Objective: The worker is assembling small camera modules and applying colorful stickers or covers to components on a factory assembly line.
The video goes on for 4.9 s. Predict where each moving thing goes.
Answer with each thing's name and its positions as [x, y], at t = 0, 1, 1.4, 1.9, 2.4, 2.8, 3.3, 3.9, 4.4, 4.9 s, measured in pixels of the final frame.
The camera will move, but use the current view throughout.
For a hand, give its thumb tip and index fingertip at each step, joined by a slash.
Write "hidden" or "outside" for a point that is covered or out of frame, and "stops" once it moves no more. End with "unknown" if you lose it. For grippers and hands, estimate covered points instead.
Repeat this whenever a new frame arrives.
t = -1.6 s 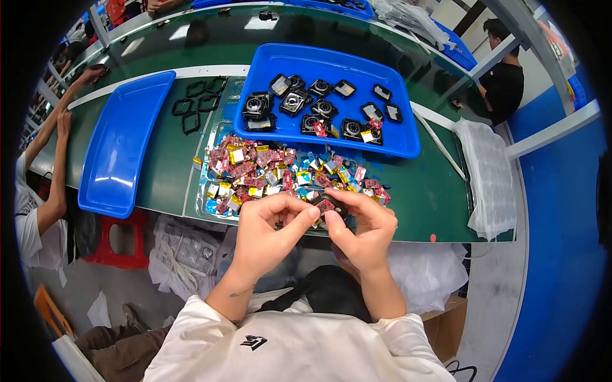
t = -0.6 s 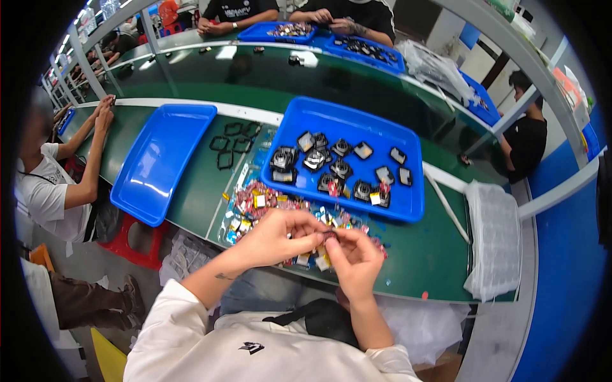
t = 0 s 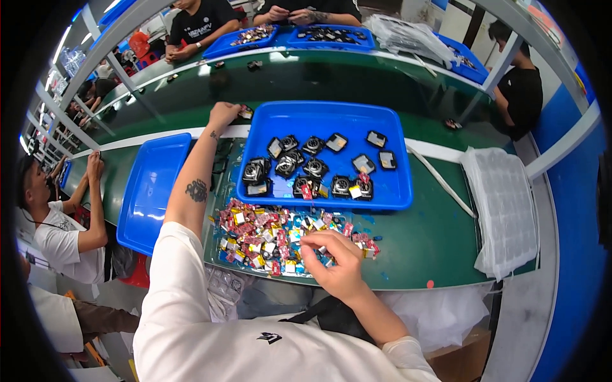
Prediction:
black housing with red circuit board: [245, 113] [170, 143] stops
black plastic housing: [363, 164] [363, 164] [363, 164] [363, 164] [363, 164] [363, 164] [363, 164] [363, 164] [369, 160] [317, 249]
red circuit board with battery: hidden [295, 239] [273, 266] [255, 279] [261, 299] [262, 303] [262, 302] [277, 305] [278, 315] [239, 279]
left hand: [241, 107]/[238, 113] [292, 230]/[292, 225] [285, 275]/[283, 267] [289, 288]/[280, 281] [297, 302]/[298, 300] [298, 305]/[300, 304] [301, 304]/[300, 305] [309, 312]/[312, 311] [315, 320]/[318, 318] [290, 271]/[288, 270]
right hand: [306, 247]/[307, 240] [307, 244]/[313, 227] [302, 271]/[301, 264] [311, 278]/[310, 269] [312, 302]/[311, 295] [311, 306]/[313, 298] [315, 301]/[320, 290] [336, 254]/[332, 246] [374, 164]/[382, 158] [321, 256]/[319, 233]

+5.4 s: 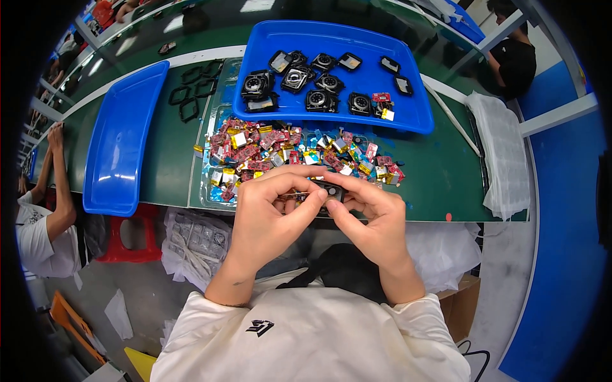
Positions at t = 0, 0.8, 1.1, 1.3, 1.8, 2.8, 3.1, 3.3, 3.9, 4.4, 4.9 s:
black plastic housing: [328, 192] [347, 195] [352, 204] [351, 204] [341, 203] [218, 40] [211, 38] stops
red circuit board with battery: [297, 195] [323, 204] [334, 214] [335, 215] [333, 203] [221, 40] [214, 39] [209, 38] stops
red circuit board with battery: hidden hidden hidden hidden hidden hidden hidden hidden [315, 168] [338, 200] [350, 208]
left hand: [320, 192]/[319, 190] [317, 209]/[316, 200] [330, 222]/[326, 219] [330, 222]/[324, 219] [325, 209]/[312, 186] [220, 35]/[208, 40] [245, 30]/[238, 42] [278, 137]/[274, 129] [301, 170]/[301, 164] [326, 205]/[321, 197] [338, 214]/[333, 207]
right hand: [331, 203]/[328, 175] [348, 199]/[353, 177] [353, 206]/[361, 192] [351, 204]/[360, 191] [337, 208]/[353, 198] [336, 193]/[342, 190] [338, 189]/[344, 188] [340, 186]/[346, 187] [340, 174]/[349, 160] [338, 203]/[350, 193] [354, 203]/[363, 204]

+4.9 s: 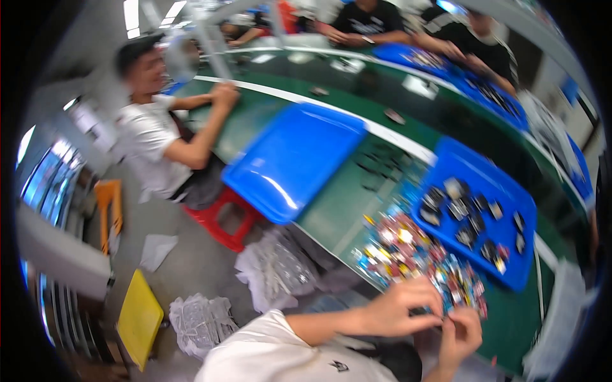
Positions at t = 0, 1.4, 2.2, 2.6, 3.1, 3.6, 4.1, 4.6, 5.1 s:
black plastic housing: [495, 210] [495, 210] [495, 210] [495, 210] [493, 204] [442, 296] [437, 303] [438, 306] [446, 310]
red circuit board with battery: [443, 320] [429, 322] [425, 326] [416, 318] [407, 318] [414, 289] [411, 294] [414, 303] [429, 308]
left hand: [436, 321]/[436, 315] [440, 331]/[439, 327] [435, 337]/[436, 334] [422, 326]/[424, 322] [419, 326]/[419, 322] [430, 296]/[431, 291] [426, 300]/[428, 296] [427, 308]/[429, 302] [421, 311]/[425, 304]
right hand: [445, 318]/[450, 321] [453, 333]/[450, 334] [463, 306]/[467, 299] [483, 286]/[489, 278] [491, 205]/[499, 202] [435, 300]/[441, 278] [431, 308]/[439, 286] [438, 306]/[442, 295] [439, 309]/[451, 298]

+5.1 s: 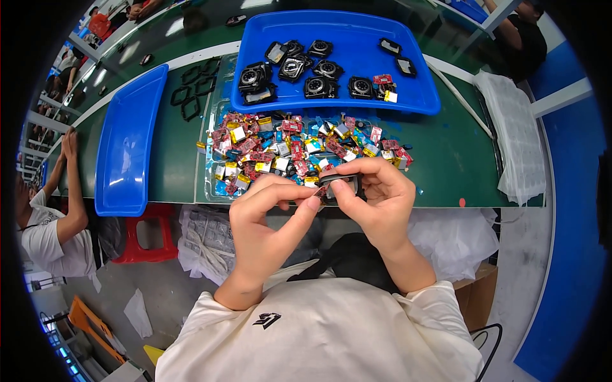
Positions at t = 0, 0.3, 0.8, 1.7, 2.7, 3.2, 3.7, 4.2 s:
black plastic housing: [339, 183] [344, 186] [335, 193] [332, 18] hidden hidden hidden hidden
red circuit board with battery: [319, 192] [328, 193] [325, 195] [334, 20] hidden hidden hidden hidden
red circuit board with battery: hidden hidden hidden hidden hidden [363, 147] [337, 190] [346, 202]
left hand: [313, 201]/[310, 190] [322, 206]/[320, 192] [324, 205]/[311, 193] [332, 14]/[319, 14] [322, 144]/[330, 129] [331, 154]/[336, 125] [323, 199]/[319, 195] [332, 220]/[346, 210]
right hand: [334, 186]/[339, 166] [336, 187]/[342, 173] [331, 199]/[342, 185] [350, 174]/[352, 170] [364, 147]/[367, 136] [366, 153]/[372, 146] [342, 192]/[347, 173] [355, 191]/[353, 183]

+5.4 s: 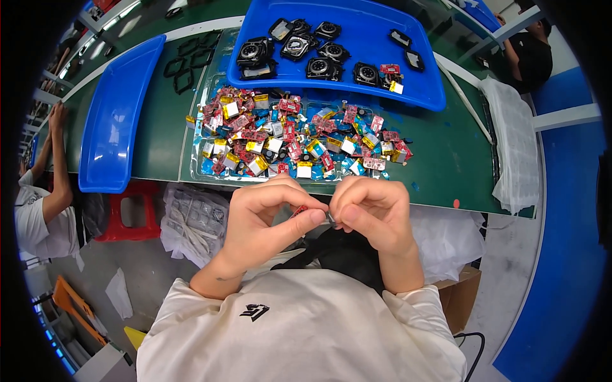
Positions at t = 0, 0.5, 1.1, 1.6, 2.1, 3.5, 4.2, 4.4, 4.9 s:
black plastic housing: [400, 38] [400, 38] [400, 38] [401, 41] [335, 0] outside outside outside outside
red circuit board with battery: [302, 211] [259, 207] [264, 207] [250, 232] outside outside outside outside outside
left hand: [322, 223]/[321, 215] [308, 207]/[306, 205] [322, 220]/[322, 218] [325, 218]/[324, 214] [310, 3]/[301, 7] outside outside outside outside
right hand: [346, 214]/[340, 214] [332, 201]/[330, 201] [357, 163]/[363, 139] [401, 43]/[411, 39] outside outside outside outside outside

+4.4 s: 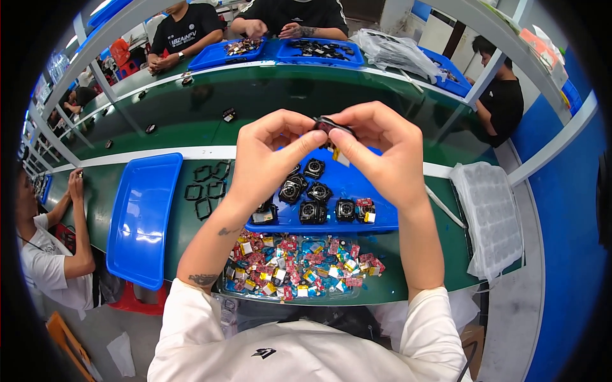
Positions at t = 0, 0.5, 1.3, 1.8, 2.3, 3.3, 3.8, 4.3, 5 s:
black plastic housing: [333, 127] [300, 114] [308, 138] [308, 138] [308, 138] [308, 138] [308, 138] hidden hidden
red circuit board with battery: [325, 127] [304, 116] [310, 138] [310, 138] [310, 138] [310, 138] [310, 138] hidden hidden
red circuit board with battery: hidden hidden [313, 256] [315, 258] [334, 220] [312, 169] [303, 161] [288, 151] [284, 148]
black housing with round lens ring: [319, 192] [319, 192] [319, 192] [319, 192] [319, 192] [319, 192] [319, 192] [319, 192] [329, 174]
left hand: [321, 133]/[315, 125] [297, 108]/[292, 111] [309, 268]/[305, 254] [300, 257]/[305, 247] [327, 231]/[323, 219] [336, 180]/[332, 162] [333, 168]/[331, 167] [316, 163]/[315, 161] [313, 154]/[311, 154]
right hand: [336, 129]/[340, 114] [420, 103]/[418, 99] [368, 129]/[372, 127] [346, 195]/[347, 175] [343, 237]/[344, 213] [352, 162]/[349, 151] [346, 165]/[350, 170] [349, 181]/[330, 165] [333, 192]/[329, 176]

